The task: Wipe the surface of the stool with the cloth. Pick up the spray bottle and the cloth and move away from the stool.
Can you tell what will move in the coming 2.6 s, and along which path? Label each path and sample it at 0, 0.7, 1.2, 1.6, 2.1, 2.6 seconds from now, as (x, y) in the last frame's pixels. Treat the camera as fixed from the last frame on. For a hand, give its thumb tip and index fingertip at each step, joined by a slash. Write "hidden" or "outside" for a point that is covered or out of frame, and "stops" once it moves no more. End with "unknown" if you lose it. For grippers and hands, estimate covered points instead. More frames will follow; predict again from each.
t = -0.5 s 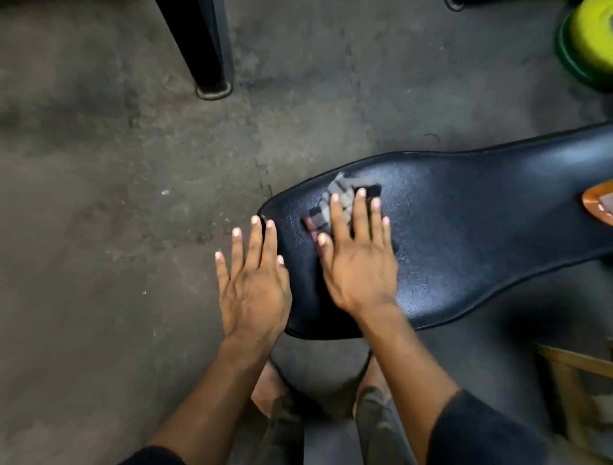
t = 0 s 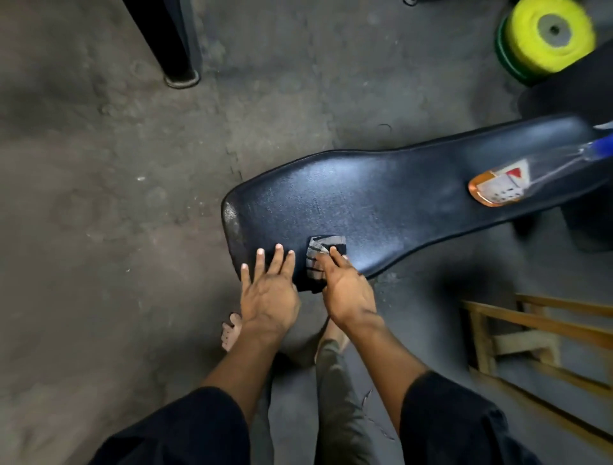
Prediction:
grey checkered cloth: (325, 255) (574, 346) outside (607, 266) outside outside
clear spray bottle with blue nozzle: (534, 173) (534, 173) (534, 173) (534, 173) (554, 197) outside
left hand: (290, 284)/(290, 247) (519, 283)/(516, 228) (583, 228)/(563, 182) (569, 178)/(559, 121) outside outside
right hand: (336, 286)/(316, 255) (591, 386)/(576, 333) outside outside/(612, 255) outside outside

